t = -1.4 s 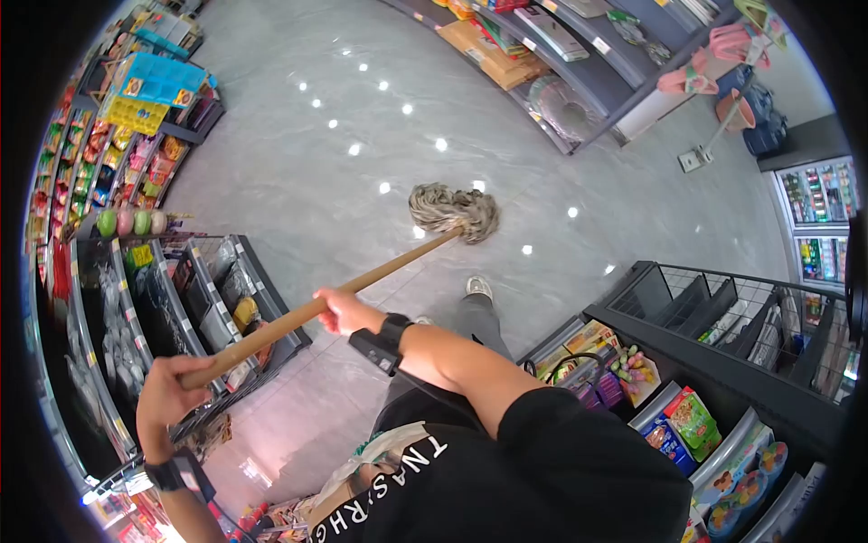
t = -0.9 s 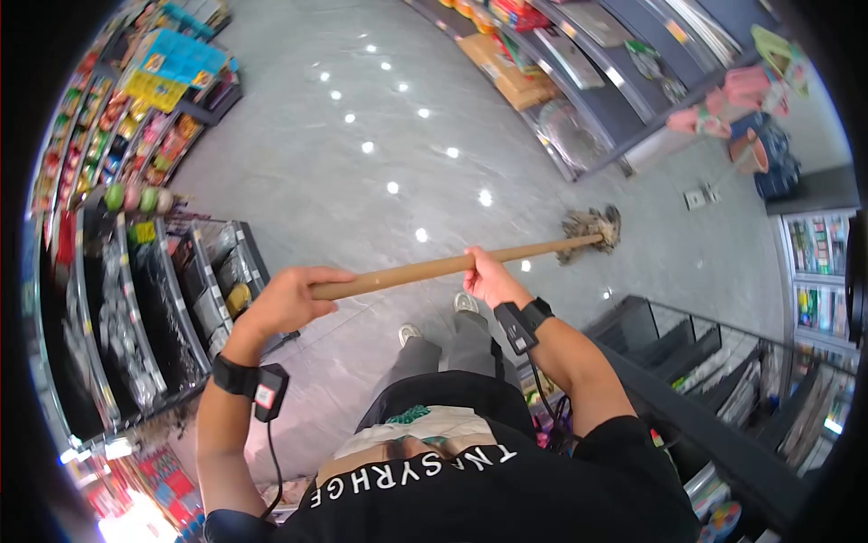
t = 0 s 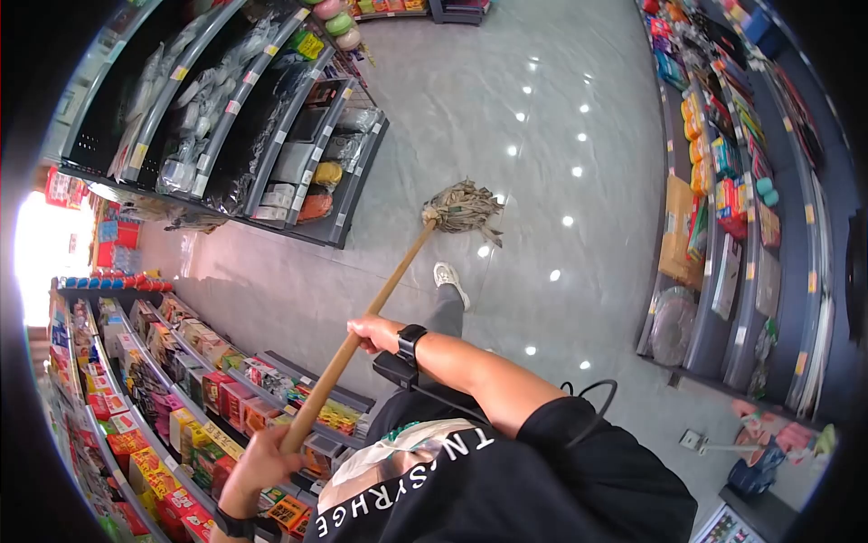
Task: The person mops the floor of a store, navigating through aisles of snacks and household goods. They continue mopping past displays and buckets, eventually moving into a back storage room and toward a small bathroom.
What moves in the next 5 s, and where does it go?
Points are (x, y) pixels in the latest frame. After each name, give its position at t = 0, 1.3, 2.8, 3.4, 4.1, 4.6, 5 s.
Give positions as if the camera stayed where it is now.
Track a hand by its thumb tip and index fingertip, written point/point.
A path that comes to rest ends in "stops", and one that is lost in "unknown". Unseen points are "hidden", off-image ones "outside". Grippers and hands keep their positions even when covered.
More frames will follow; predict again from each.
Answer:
string mop with wooden handle: (388, 289) (322, 229) (505, 130) (439, 71) (591, 92) (536, 11) outside
left hand: (305, 459)/(302, 438) (248, 396)/(245, 377) (336, 66)/(368, 66) (296, 66)/(316, 54) outside/(524, 2) outside outside
right hand: (351, 324)/(351, 332) (304, 318)/(311, 320) (461, 141)/(458, 146) (394, 96)/(397, 100) (550, 99)/(549, 102) (483, 10)/(482, 13) outside/(523, 0)

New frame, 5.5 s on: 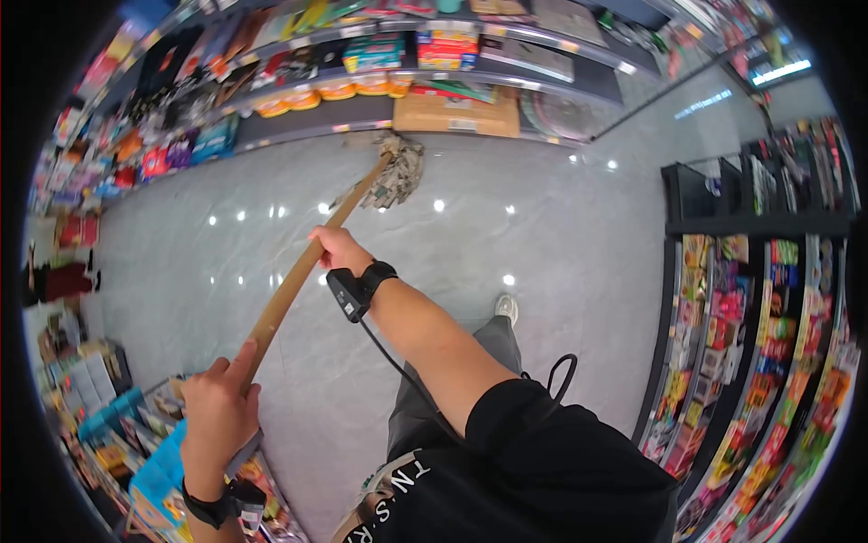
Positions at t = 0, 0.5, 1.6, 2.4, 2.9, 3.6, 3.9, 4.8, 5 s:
string mop with wooden handle: (339, 217) (558, 191) (524, 338) (622, 313) (727, 254) (736, 225) (738, 188) (758, 214) (748, 215)
left hand: (253, 396)/(252, 346) (480, 293)/(506, 251) outside/(338, 537) (581, 438)/(574, 409) (710, 270)/(704, 263) (786, 263)/(770, 238) (781, 215)/(767, 196) (795, 239)/(785, 222) (783, 237)/(775, 222)
right hand: (312, 234)/(316, 240) (507, 193)/(505, 201) (427, 400)/(426, 405) (565, 309)/(559, 320) (697, 322)/(690, 322) (691, 207)/(689, 211) (696, 173)/(696, 176) (728, 209)/(726, 214) (710, 211)/(708, 212)

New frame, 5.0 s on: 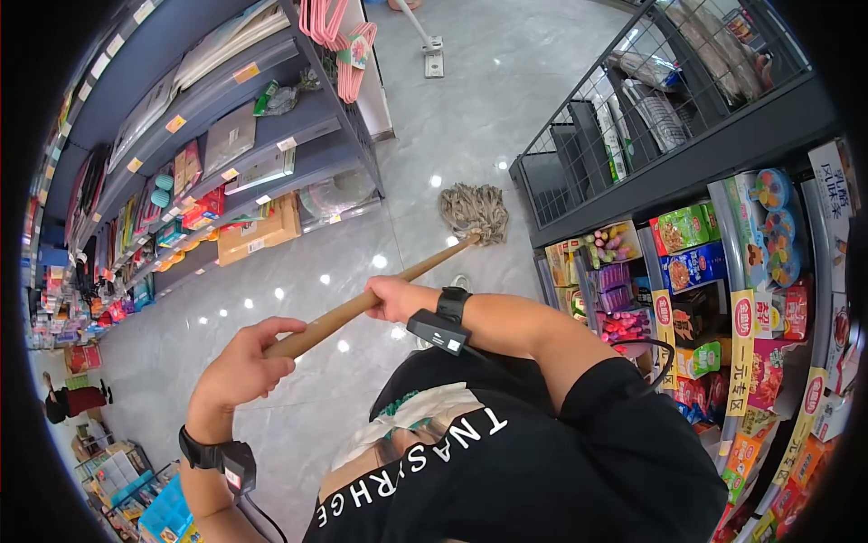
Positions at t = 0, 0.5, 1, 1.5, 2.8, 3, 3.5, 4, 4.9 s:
string mop with wooden handle: (410, 274) (444, 141) (498, 27) outside outside outside outside outside outside
left hand: (293, 372)/(304, 333) (372, 198)/(374, 176) (496, 29)/(489, 32) outside outside outside outside outside outside
right hand: (365, 290)/(365, 292) (405, 173)/(407, 176) (482, 43)/(478, 52) outside outside outside outside outside outside

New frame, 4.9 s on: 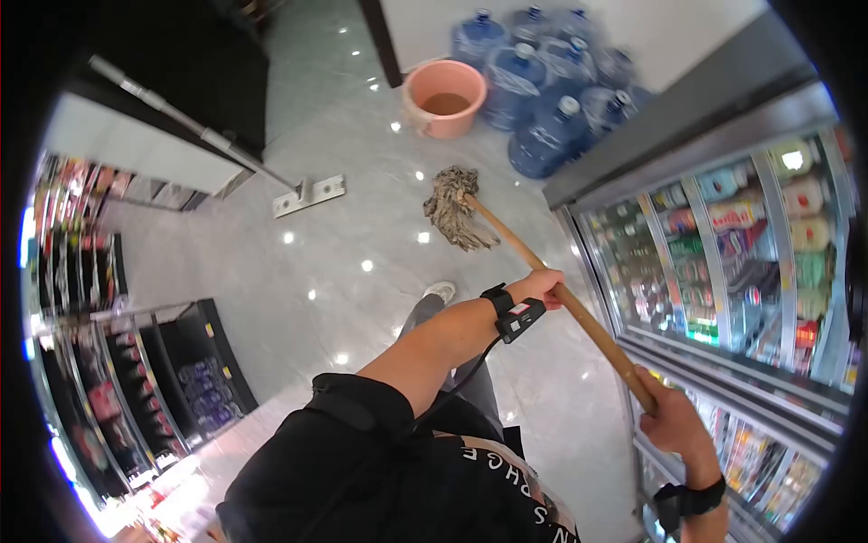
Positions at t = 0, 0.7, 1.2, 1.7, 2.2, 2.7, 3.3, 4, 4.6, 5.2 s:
string mop with wooden handle: (526, 254) (305, 94) (297, 99) (277, 26) (238, 11) (223, 9) outside outside outside outside
left hand: (564, 280)/(561, 282) (239, 268)/(244, 269) (236, 237)/(242, 240) (256, 86)/(259, 89) (230, 29)/(235, 30) (208, 23)/(210, 26) outside outside outside outside
right hand: (647, 418)/(644, 368) (340, 142)/(346, 134) (372, 102)/(388, 95) (318, 8)/(320, 15) (253, 8)/(251, 10) (214, 24)/(211, 30) (245, 6)/(246, 6) outside outside outside

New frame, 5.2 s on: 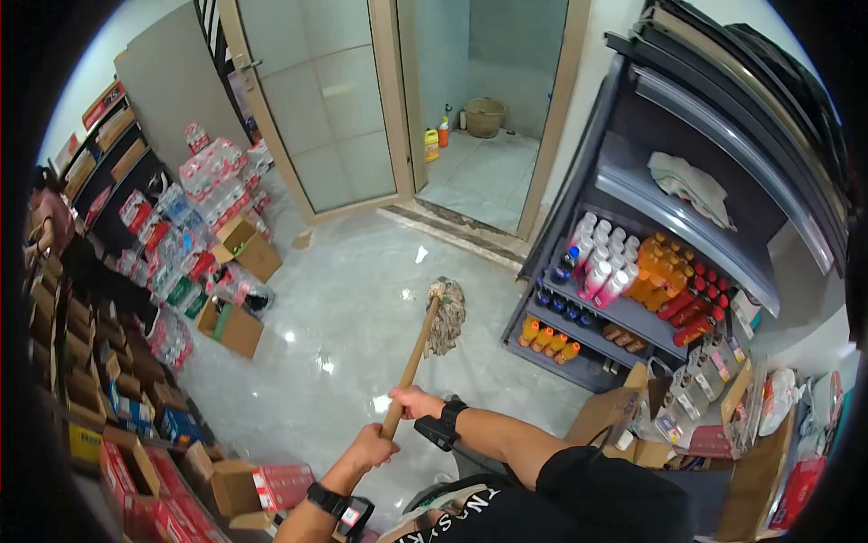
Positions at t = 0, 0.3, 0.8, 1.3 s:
string mop with wooden handle: (418, 352) (397, 295) (393, 203) (445, 110)
left hand: (398, 448)/(391, 441) (304, 374)/(303, 359) (215, 266)/(224, 262) (372, 150)/(375, 151)
right hand: (388, 391)/(392, 397) (360, 335)/(362, 337) (342, 234)/(344, 241) (410, 135)/(407, 140)

